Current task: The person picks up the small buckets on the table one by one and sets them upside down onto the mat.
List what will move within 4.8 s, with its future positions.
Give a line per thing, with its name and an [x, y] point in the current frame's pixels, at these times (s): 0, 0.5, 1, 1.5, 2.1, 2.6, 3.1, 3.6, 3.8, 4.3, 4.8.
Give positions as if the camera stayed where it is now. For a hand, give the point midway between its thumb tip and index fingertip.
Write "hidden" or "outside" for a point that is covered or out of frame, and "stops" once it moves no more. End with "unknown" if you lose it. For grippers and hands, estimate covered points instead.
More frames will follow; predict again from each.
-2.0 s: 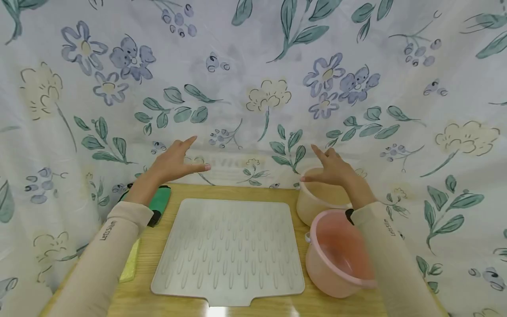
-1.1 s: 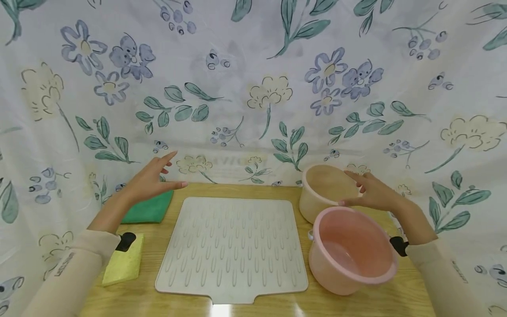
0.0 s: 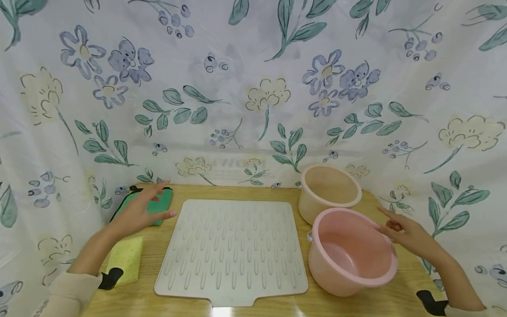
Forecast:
left hand: [165, 197] [160, 212] [158, 229] [160, 248] [161, 265] stops
right hand: [373, 217] [383, 230] [390, 241] [385, 243] [383, 246] [383, 246] [384, 247] [387, 251] [389, 252] [390, 257] [383, 257]

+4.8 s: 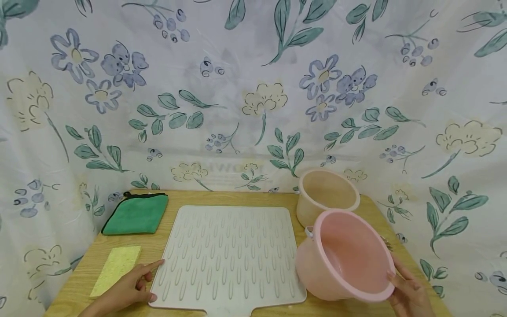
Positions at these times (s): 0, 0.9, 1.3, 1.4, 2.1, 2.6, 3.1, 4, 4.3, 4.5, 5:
pink plastic bucket: [345, 255] [331, 252] [325, 250] [323, 250] [311, 248] [305, 247] [299, 248] [288, 248] [285, 247] stops
left hand: [154, 278] [154, 278] [154, 278] [154, 278] [155, 278] [154, 278] [155, 277] [156, 273] [158, 267] [160, 262] [161, 247]
right hand: [384, 265] [371, 259] [363, 257] [361, 257] [349, 256] [342, 256] [336, 256] [323, 256] [319, 255] stops

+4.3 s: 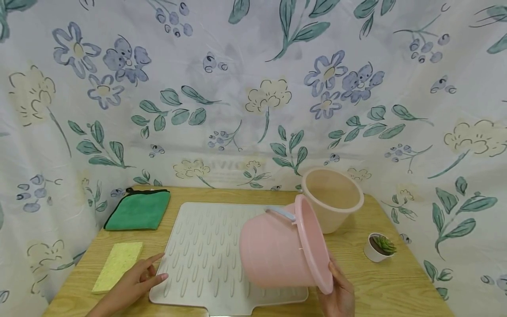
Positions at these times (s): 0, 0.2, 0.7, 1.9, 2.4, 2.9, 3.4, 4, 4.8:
pink plastic bucket: [287, 247] [286, 246] [283, 246] [271, 245] [268, 246] [265, 248] [258, 251] [255, 252] [252, 250]
left hand: [159, 264] [162, 259] [163, 244] [191, 235] [201, 235] [205, 232] [203, 231] [209, 240] [207, 238]
right hand: [322, 255] [321, 255] [318, 256] [306, 251] [304, 253] [300, 257] [294, 261] [290, 265] [284, 263]

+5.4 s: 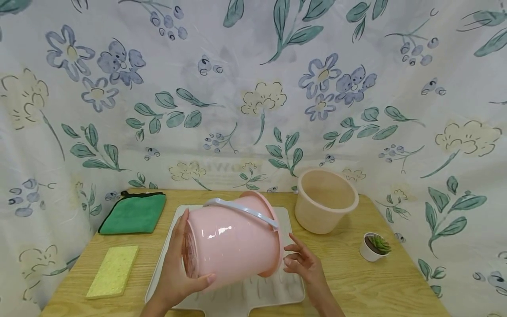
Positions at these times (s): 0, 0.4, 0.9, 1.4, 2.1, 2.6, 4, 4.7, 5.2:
pink plastic bucket: [234, 241] [226, 238] [216, 238] [206, 238] [192, 239] [181, 241] [186, 245] [190, 243] [192, 240]
left hand: [196, 242] [196, 243] [192, 247] [187, 249] [174, 248] [166, 250] [183, 242] [194, 229] [198, 222]
right hand: [284, 248] [289, 245] [295, 243] [305, 239] [322, 233] [335, 229] [360, 204] [354, 199] [353, 199]

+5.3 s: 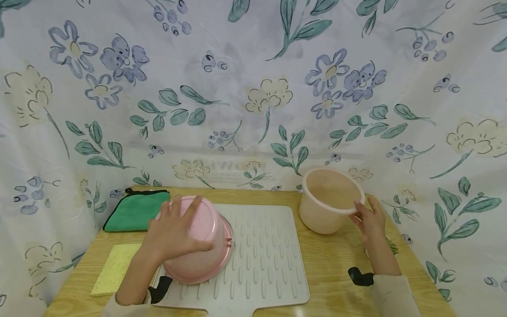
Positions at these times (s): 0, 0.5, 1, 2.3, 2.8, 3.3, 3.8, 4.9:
beige plastic bucket: [331, 201] [331, 200] [332, 200] [337, 202] [337, 204] [337, 210] [335, 215] [334, 226]
left hand: [203, 220] [205, 215] [207, 213] stops
right hand: [358, 199] [355, 199] [354, 198] [367, 208] [370, 218] [370, 230] [368, 239] [358, 253]

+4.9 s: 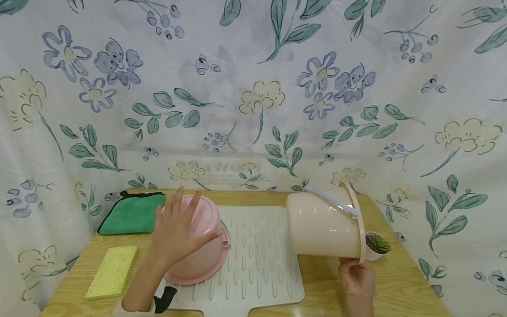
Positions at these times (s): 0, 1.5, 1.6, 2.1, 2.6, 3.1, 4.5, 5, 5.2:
beige plastic bucket: [326, 225] [312, 235] [310, 236] [296, 241] [295, 242] [291, 241] [265, 221] stops
left hand: [204, 212] [241, 237] [247, 240] [253, 244] [252, 257] [250, 259] [243, 235] [245, 235] [248, 236]
right hand: [350, 251] [335, 257] [332, 260] [317, 265] [314, 264] [307, 268] [290, 264] [292, 273] [293, 274]

